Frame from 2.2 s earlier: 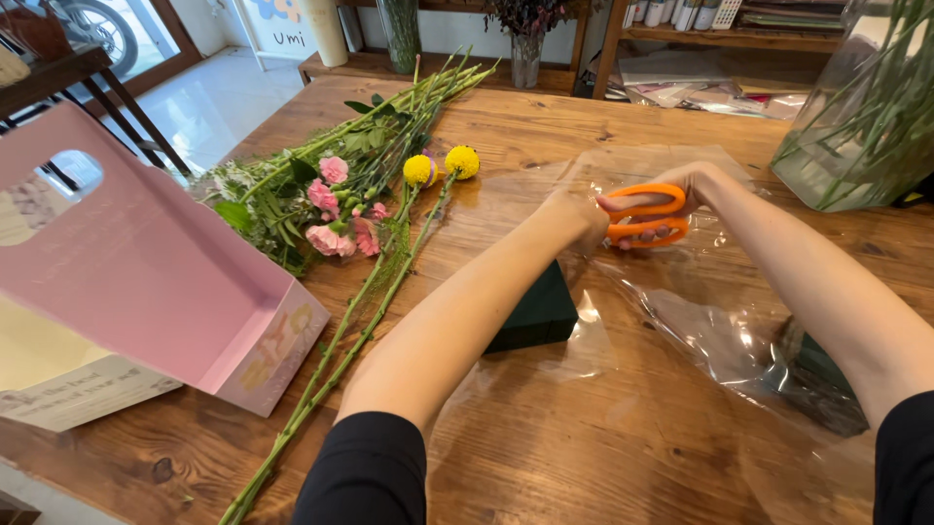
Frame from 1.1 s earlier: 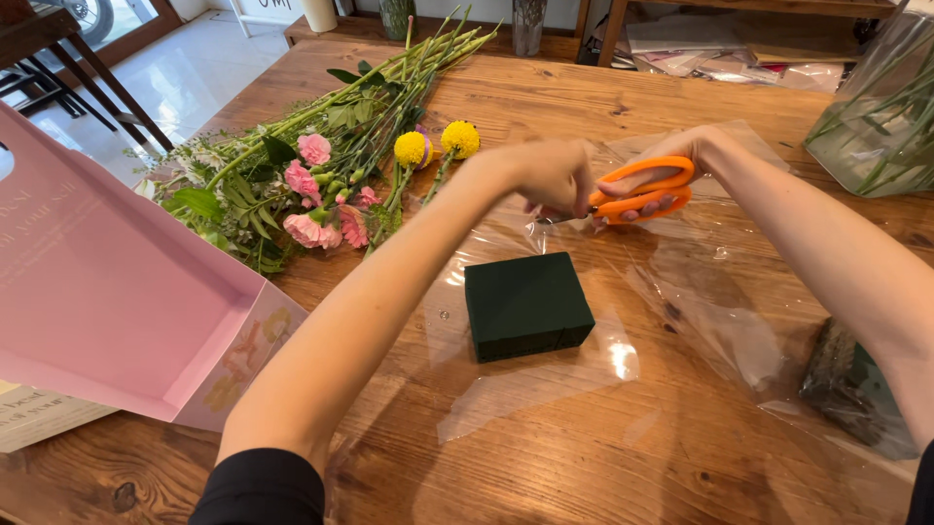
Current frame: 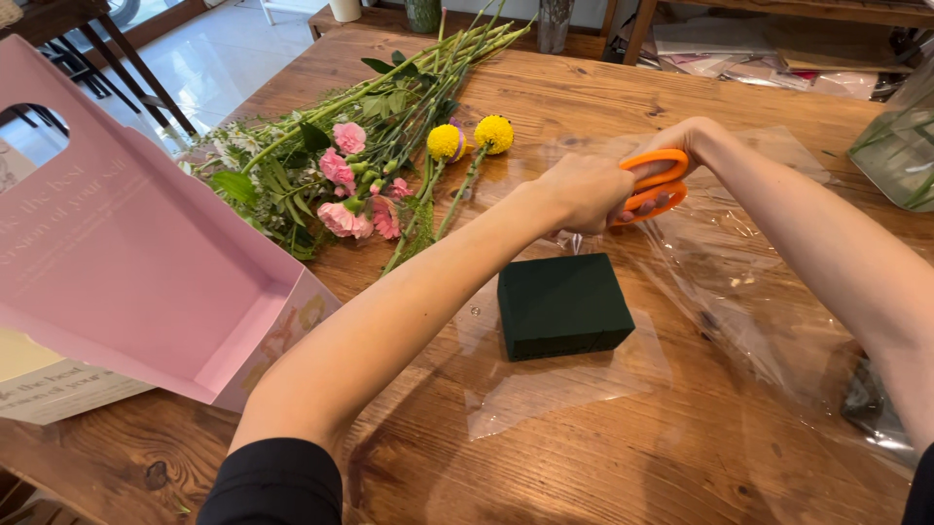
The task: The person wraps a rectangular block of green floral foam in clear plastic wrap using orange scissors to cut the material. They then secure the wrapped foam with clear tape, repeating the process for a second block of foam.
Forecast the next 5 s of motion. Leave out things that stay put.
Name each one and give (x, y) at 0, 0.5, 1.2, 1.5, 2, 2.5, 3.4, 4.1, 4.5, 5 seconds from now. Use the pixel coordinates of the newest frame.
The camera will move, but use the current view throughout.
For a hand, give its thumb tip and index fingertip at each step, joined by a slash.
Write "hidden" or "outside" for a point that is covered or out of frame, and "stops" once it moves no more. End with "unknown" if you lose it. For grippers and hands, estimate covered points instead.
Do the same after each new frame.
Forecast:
orange scissors: (651, 187) (593, 161) (622, 143) (735, 255) (780, 297) stops
green floral foam block: (563, 305) (563, 305) (563, 305) (563, 305) (563, 305) (579, 304) (644, 420) outside (686, 519) (674, 519)
cut piece of clear plastic wrap: (562, 367) (561, 368) (556, 359) (566, 352) (553, 341) (559, 341) (623, 460) outside outside outside
left hand: (599, 217)/(614, 217) (608, 222)/(613, 221) (610, 244)/(609, 234) (601, 216)/(588, 219) (507, 248)/(498, 240) (496, 254)/(497, 244) (554, 393)/(563, 381) outside/(651, 401) outside/(646, 401) outside
right hand: (618, 196)/(607, 213) (572, 186)/(557, 189) (581, 148)/(590, 144) (723, 250)/(742, 220) (629, 289)/(634, 286) (629, 250)/(631, 255) (708, 395)/(686, 374) (765, 476)/(750, 454) (789, 508)/(789, 449) outside

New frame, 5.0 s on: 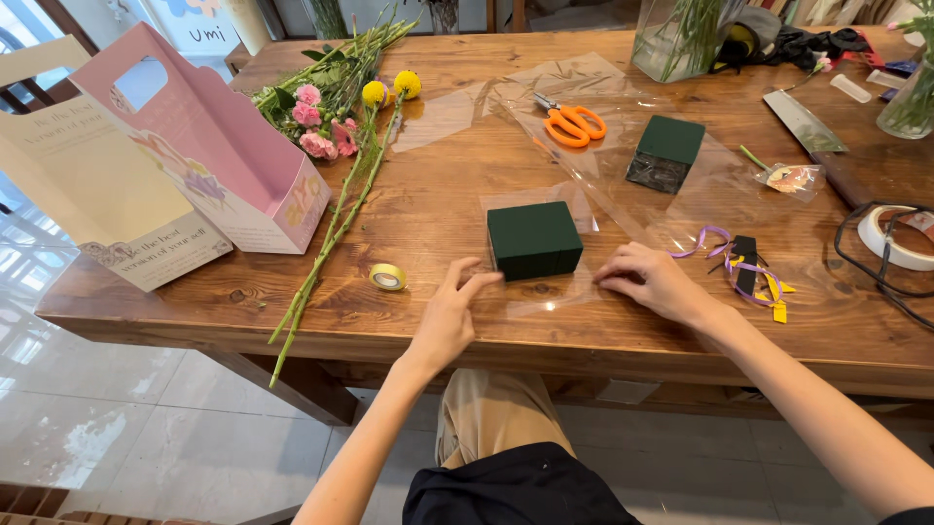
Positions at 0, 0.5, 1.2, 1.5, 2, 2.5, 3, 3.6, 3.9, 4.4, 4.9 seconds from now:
cut piece of clear plastic wrap: (540, 284) (535, 271) (536, 270) (536, 269) (529, 271) (536, 276) (535, 273) (535, 270) (540, 267) stops
left hand: (458, 311)/(502, 277) (488, 279)/(480, 283) (489, 273)/(484, 279) (487, 272)/(484, 279) (504, 312)/(490, 285) (486, 225)/(486, 214) (487, 218)/(498, 206) (482, 247)/(488, 223) (520, 284)/(501, 201) (521, 272)/(501, 203) (510, 257)/(490, 261)
right hand: (602, 283)/(595, 280) (597, 254)/(598, 253) (601, 251)/(602, 255) (598, 246)/(596, 246) (545, 255)/(536, 225) (545, 270)/(537, 178) (547, 265)/(503, 185) (548, 259)/(508, 195) (548, 260)/(506, 194) (550, 255)/(508, 205) (546, 248)/(511, 204)

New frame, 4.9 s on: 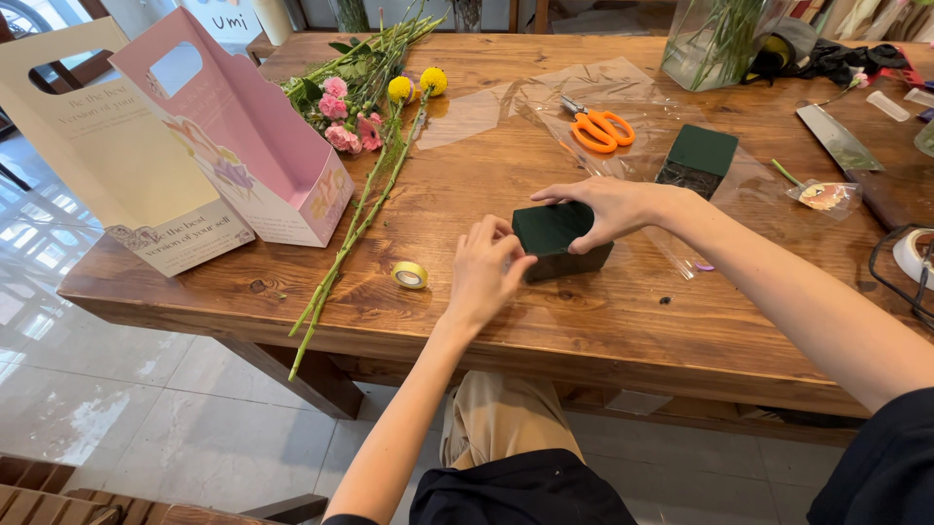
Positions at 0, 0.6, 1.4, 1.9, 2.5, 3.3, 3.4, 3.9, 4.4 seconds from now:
left hand: (535, 260)/(514, 263) (511, 294)/(506, 289) (520, 268)/(514, 247) (524, 255)/(487, 197) (526, 256)/(516, 230) (520, 249)/(519, 239) stops
right hand: (573, 253)/(538, 206) (561, 263)/(527, 195) (562, 260)/(526, 199) (562, 262)/(514, 199) (564, 263)/(506, 200) (561, 258)/(515, 251) (562, 257)/(515, 250) (561, 255)/(527, 243) (560, 257)/(527, 249)

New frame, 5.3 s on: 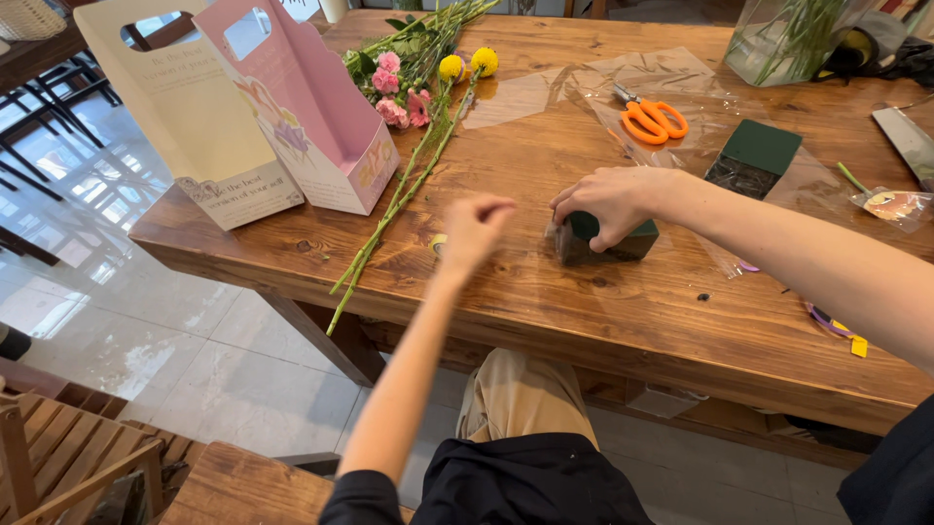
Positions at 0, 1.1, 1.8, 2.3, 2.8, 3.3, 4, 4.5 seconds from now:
small yellowish tape roll: (438, 246) (438, 246) (438, 246) (438, 246) (438, 246) (438, 246) (442, 247) (471, 241)
left hand: (513, 209)/(519, 201) (552, 235)/(546, 235) (548, 232)/(550, 229) (564, 236)/(564, 232) (583, 251)/(562, 233) (574, 263)/(561, 227) (459, 255)/(451, 250) (459, 260)/(457, 258)

